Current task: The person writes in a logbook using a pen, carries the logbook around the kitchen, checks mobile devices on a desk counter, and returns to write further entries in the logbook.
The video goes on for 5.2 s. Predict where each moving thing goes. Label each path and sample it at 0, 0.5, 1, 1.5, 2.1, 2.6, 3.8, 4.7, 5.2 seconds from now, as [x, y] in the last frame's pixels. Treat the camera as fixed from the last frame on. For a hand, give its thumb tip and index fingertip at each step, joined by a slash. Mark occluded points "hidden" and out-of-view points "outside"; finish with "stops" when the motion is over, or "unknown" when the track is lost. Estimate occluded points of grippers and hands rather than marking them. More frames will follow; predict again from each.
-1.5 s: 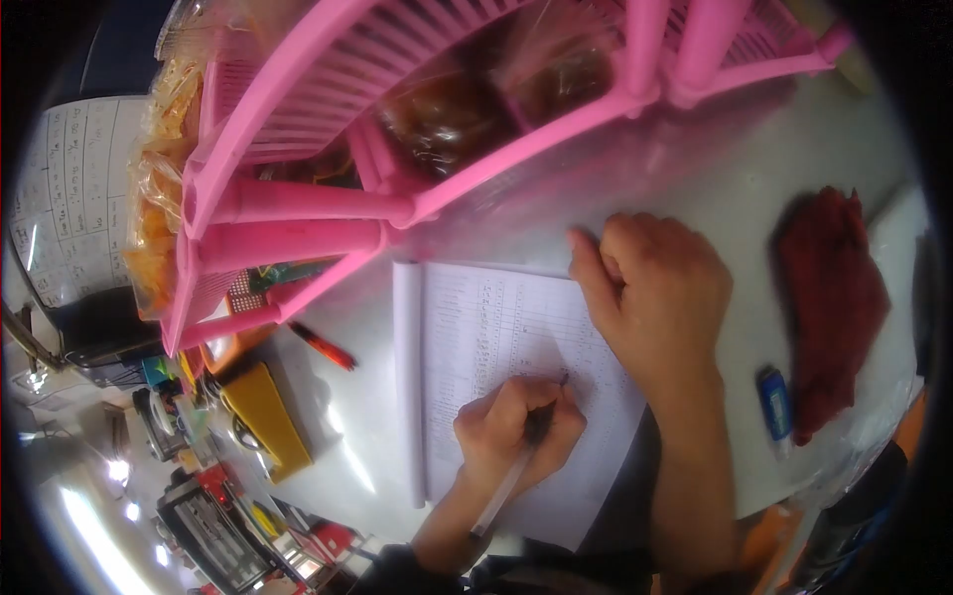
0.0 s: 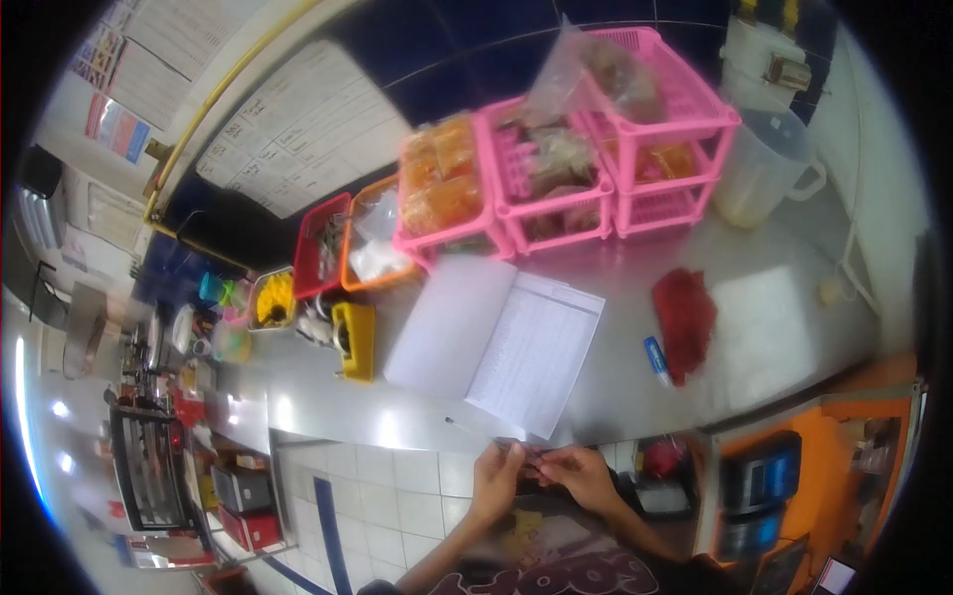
white paper logbook: [514, 350] [514, 350] [514, 350] [518, 343] [538, 353] [547, 354] [546, 351] [545, 360] [573, 343]
clear pen with black grip: [488, 436] [472, 452] [476, 434] [511, 412] [513, 397] [535, 345] [544, 362] stops
blue correction fluid pen: [655, 358] [655, 358] [655, 358] [655, 358] [655, 358] [655, 358] [499, 351] [579, 368] [615, 332]
left hand: [516, 443]/[526, 446] [508, 455]/[510, 454] [491, 435]/[512, 431] [422, 378]/[405, 364] [501, 387]/[495, 370] [499, 386]/[484, 361] [538, 383]/[530, 375] [496, 370]/[477, 358] [541, 371]/[528, 363]
right hand: [545, 467]/[542, 460] [521, 466]/[518, 459] [511, 455]/[522, 452] [522, 433]/[519, 423] [515, 390]/[515, 388] [555, 365]/[559, 359] [496, 360]/[502, 335] [571, 372]/[586, 350] [608, 335]/[621, 316]

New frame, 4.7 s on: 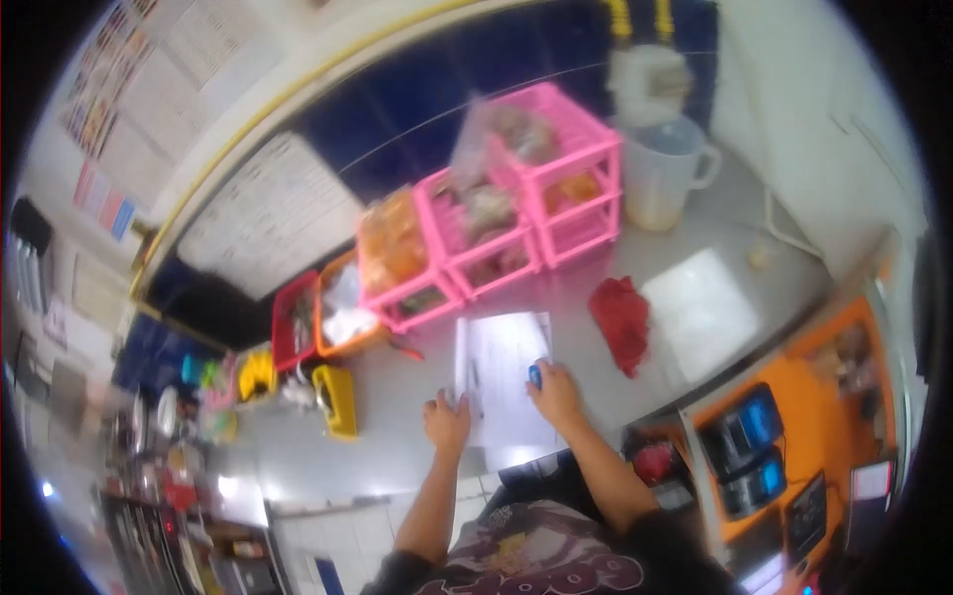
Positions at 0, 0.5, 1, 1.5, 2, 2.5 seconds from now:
white paper logbook: [505, 379] [521, 358] [477, 391] hidden hidden hidden
blue correction fluid pen: [535, 378] [556, 339] [502, 381] hidden hidden hidden
left hand: [465, 398]/[446, 391] [504, 391]/[492, 388] [445, 496]/[425, 481] [313, 585]/[323, 565] outside unknown
right hand: [530, 386]/[540, 365] [556, 347]/[563, 328] [455, 467]/[455, 459] outside/[310, 584] [237, 574]/[253, 593] unknown

